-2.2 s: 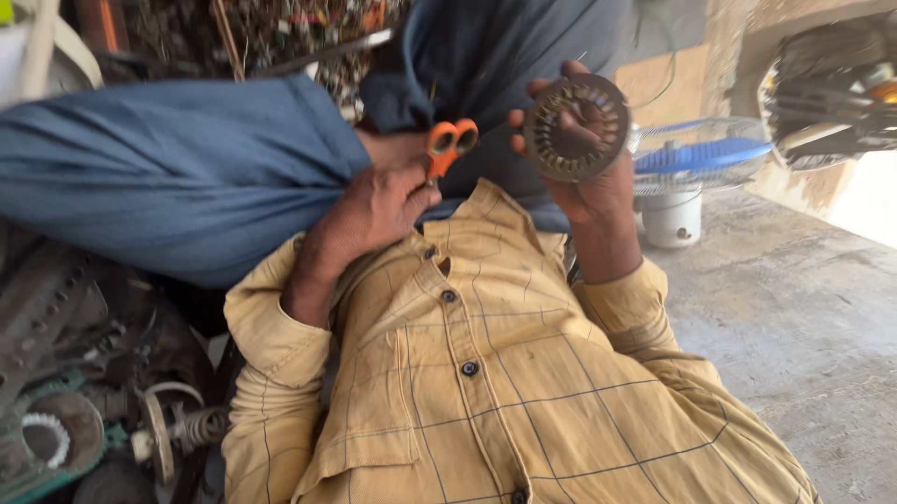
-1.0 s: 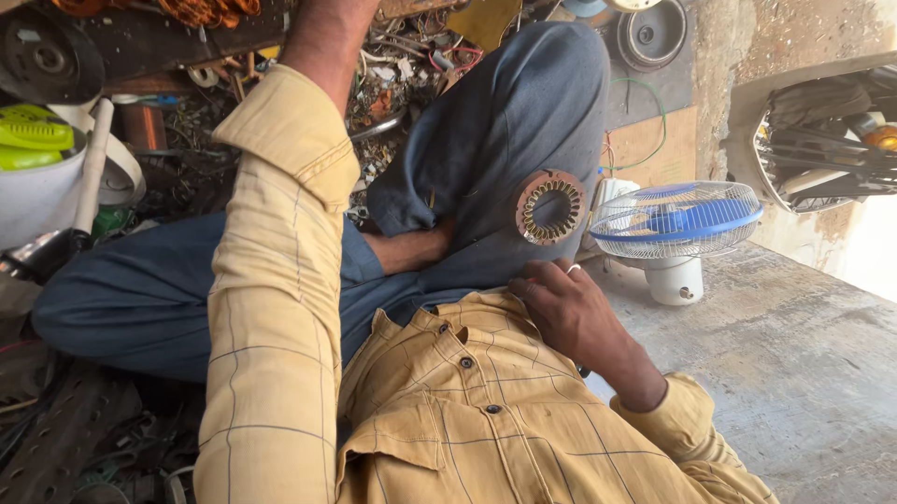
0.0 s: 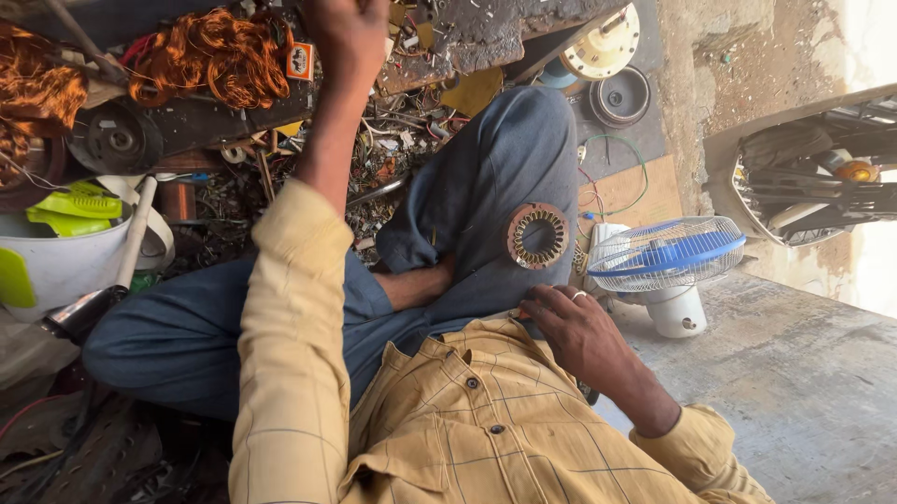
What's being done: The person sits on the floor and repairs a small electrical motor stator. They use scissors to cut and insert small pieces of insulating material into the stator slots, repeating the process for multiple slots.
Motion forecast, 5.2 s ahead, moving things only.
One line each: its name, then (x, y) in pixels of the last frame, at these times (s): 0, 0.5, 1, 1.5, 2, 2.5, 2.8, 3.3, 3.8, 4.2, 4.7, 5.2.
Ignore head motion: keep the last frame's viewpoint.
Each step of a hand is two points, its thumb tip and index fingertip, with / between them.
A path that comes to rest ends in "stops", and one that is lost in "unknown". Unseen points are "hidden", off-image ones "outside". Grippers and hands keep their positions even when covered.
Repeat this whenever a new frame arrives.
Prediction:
orange-handled scissors: (521, 314) (519, 348) stops
small yellow-brown insulating paper piece: hidden (462, 206) (464, 276) (459, 286) (460, 296) (463, 295) (457, 290) (455, 297) (453, 317) (478, 383) hidden hidden
left hand: outside (450, 210)/(444, 198) (467, 310)/(462, 296) (451, 285)/(449, 274) (454, 287)/(450, 281) (458, 285)/(452, 281) (453, 286)/(442, 287) (449, 303)/(442, 304) (451, 326)/(444, 324) (464, 381)/(466, 380) outside outside
right hand: (548, 328)/(523, 303) (546, 324)/(525, 305) (487, 281)/(475, 272) (469, 280)/(468, 272) (468, 283)/(465, 276) (469, 282)/(468, 279) (464, 286)/(464, 280) (463, 296)/(462, 288) (468, 311)/(462, 304) (499, 374)/(488, 366) outside outside

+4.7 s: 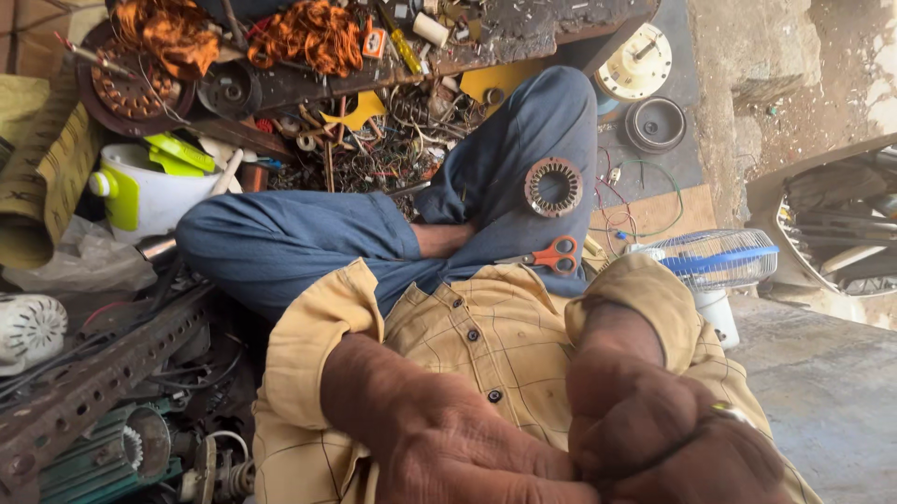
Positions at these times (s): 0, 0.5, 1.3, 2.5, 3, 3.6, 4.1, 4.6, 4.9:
left hand: (528, 464)/(573, 480) (542, 483)/outside (531, 487)/(547, 491) (479, 234)/(474, 229) (475, 231)/(471, 222) (474, 241)/(466, 237) (482, 453)/(510, 447) outside outside
right hand: (622, 396)/(613, 408) (630, 377)/(621, 407) (624, 343)/(623, 389) (494, 231)/(494, 227) (489, 229)/(486, 225) (490, 236)/(489, 233) (550, 384)/(547, 373) (694, 501)/(675, 484) outside

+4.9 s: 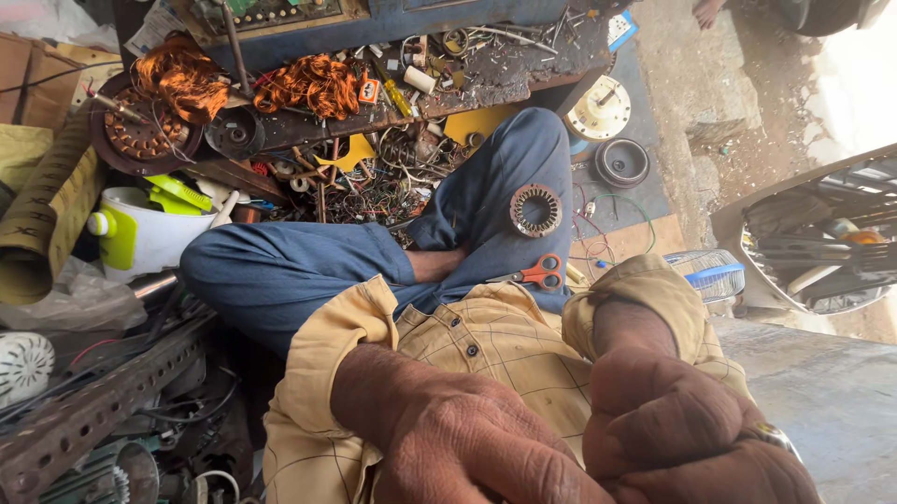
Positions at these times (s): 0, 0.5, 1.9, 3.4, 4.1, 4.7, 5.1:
round slotted metal motor stator: (534, 210) (534, 210) (534, 210) (530, 208) (492, 221) stops
small yellow-brown insulating paper piece: hidden hidden (476, 241) (465, 230) (469, 224) hidden hidden
left hand: (526, 499)/outside (505, 472)/(539, 478) (463, 254)/(467, 243) (464, 234)/(459, 225) (463, 228)/(459, 222) stops
right hand: (709, 487)/(693, 476) (614, 369)/(604, 384) (491, 243)/(493, 233) (521, 232)/(533, 175) (514, 227)/(482, 197) (506, 226)/(488, 207) (501, 229)/(487, 207)

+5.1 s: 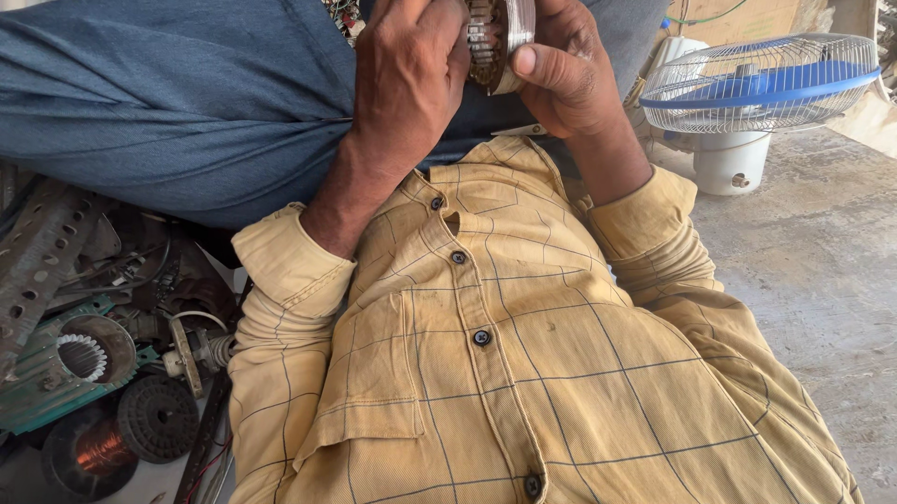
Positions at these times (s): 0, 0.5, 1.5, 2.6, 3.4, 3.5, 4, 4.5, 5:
round slotted metal motor stator: (500, 34) (514, 31) (507, 42) (507, 48) (511, 44) (508, 44) (514, 40) (510, 38) (450, 43)
left hand: (458, 30)/(455, 24) (464, 53)/(469, 13) (447, 46)/(443, 28) (464, 42)/(456, 31) (464, 45)/(456, 35) (463, 45)/(455, 36) (463, 52)/(456, 40) (457, 42)/(452, 27) (476, 138)/outside
right hand: (527, 61)/(506, 1) (545, 51)/(515, 6) (556, 47)/(518, 27) (558, 48)/(517, 23) (564, 57)/(508, 18) (562, 57)/(505, 6) (577, 54)/outside (563, 56)/(513, 10) (511, 48)/(496, 15)

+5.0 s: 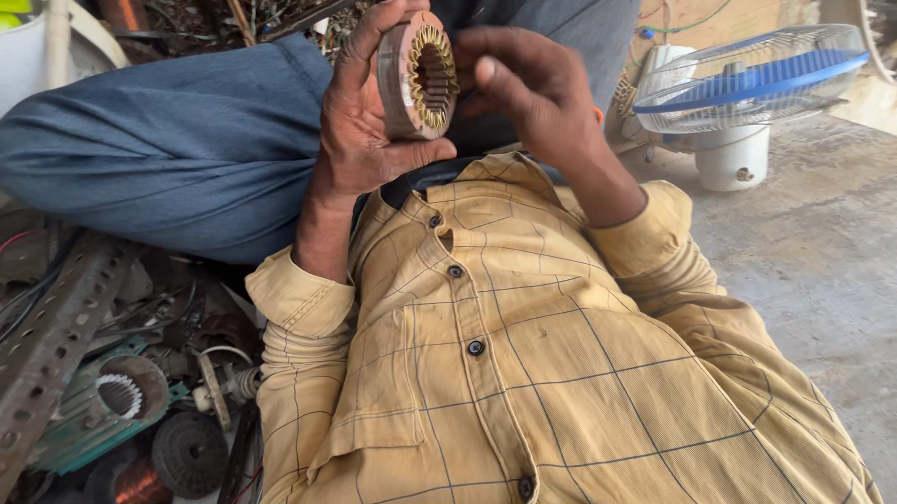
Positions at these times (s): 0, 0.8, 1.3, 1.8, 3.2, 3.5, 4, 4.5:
round slotted metal motor stator: (419, 77) (437, 96) (461, 95) (503, 131) (535, 115) (585, 48) (598, 47) (598, 47)
small yellow-brown insulating paper piece: hidden hidden hidden hidden hidden (359, 98) (468, 126) (461, 124)
left hand: (460, 157)/(397, 17) (472, 178)/(428, 42) (487, 162)/(447, 33) (502, 183)/(491, 68) (465, 134)/(460, 124) (364, 125)/(354, 120) (451, 137)/(450, 119) (452, 136)/(449, 115)
right hand: (483, 74)/(468, 46) (469, 110)/(483, 95) (477, 96)/(476, 92) (507, 115)/(485, 63) (520, 142)/(526, 50) (527, 88)/outside (477, 148)/(478, 121) (482, 143)/(474, 123)

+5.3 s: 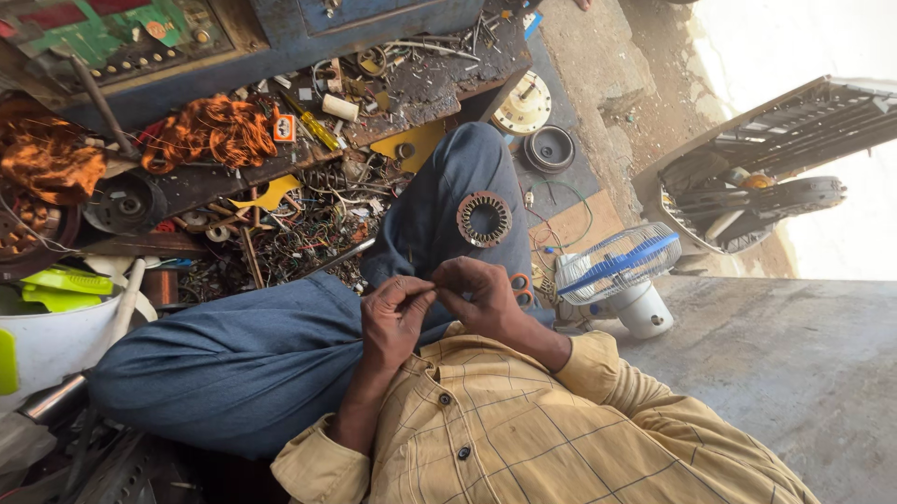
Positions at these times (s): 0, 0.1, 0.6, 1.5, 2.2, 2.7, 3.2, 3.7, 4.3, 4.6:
orange-handled scissors: (519, 290) (519, 290) (519, 290) hidden hidden (519, 287) (521, 271) (467, 283) (430, 289) (432, 291)
left hand: (432, 292)/(429, 283) (426, 289)/(424, 285) (401, 288)/(399, 280) (498, 313)/(492, 314) (492, 307)/(485, 306) (378, 261)/(376, 246) (359, 257)/(358, 251) (356, 256)/(352, 251) (366, 258)/(363, 252) (381, 229)/(382, 220)
right hand: (439, 292)/(439, 280) (439, 295)/(440, 284) (483, 334)/(476, 322) (533, 263)/(515, 260) (513, 308)/(500, 289) (537, 299)/(514, 268) (526, 287)/(514, 255) (456, 309)/(446, 273) (426, 317)/(403, 287) (430, 322)/(411, 288)

